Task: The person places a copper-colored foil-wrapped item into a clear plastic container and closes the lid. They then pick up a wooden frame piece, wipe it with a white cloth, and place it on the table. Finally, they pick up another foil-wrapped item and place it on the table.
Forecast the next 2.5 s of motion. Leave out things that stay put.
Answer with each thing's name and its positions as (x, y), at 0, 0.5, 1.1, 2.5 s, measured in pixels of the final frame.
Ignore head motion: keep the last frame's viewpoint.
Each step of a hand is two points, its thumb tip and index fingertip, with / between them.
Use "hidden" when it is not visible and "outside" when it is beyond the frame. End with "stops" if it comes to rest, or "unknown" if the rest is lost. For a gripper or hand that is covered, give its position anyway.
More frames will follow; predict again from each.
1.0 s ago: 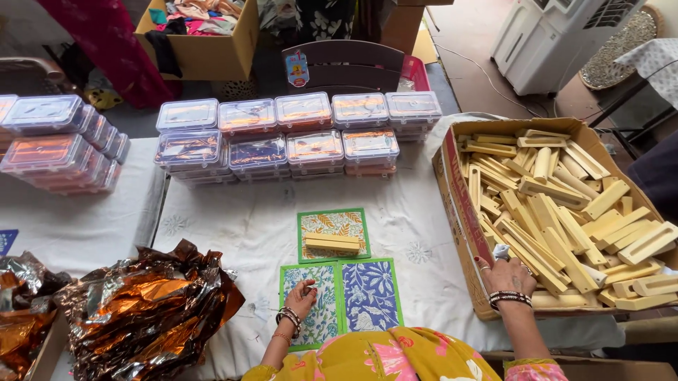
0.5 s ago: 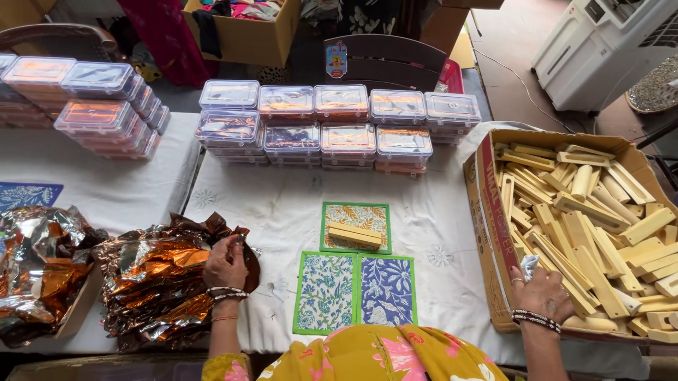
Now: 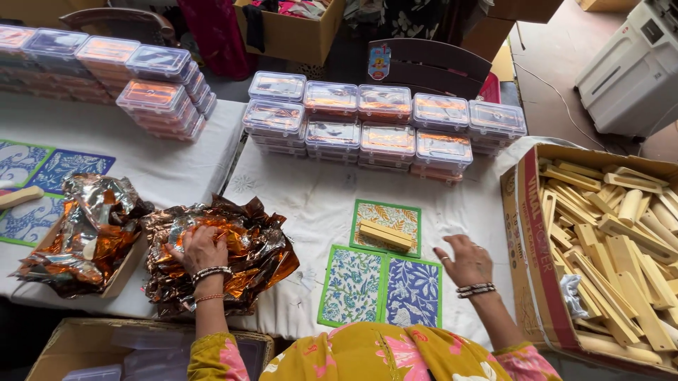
copper and silver foil sheet: (212, 235) (262, 242) (344, 212) (349, 246)
left hand: (225, 238)/(218, 231) (231, 224)/(233, 221) (325, 229)/(316, 203) (325, 263)/(315, 249)
right hand: (437, 252)/(446, 241) (286, 247)/(283, 215) (366, 221)/(364, 208) (390, 248)/(396, 231)

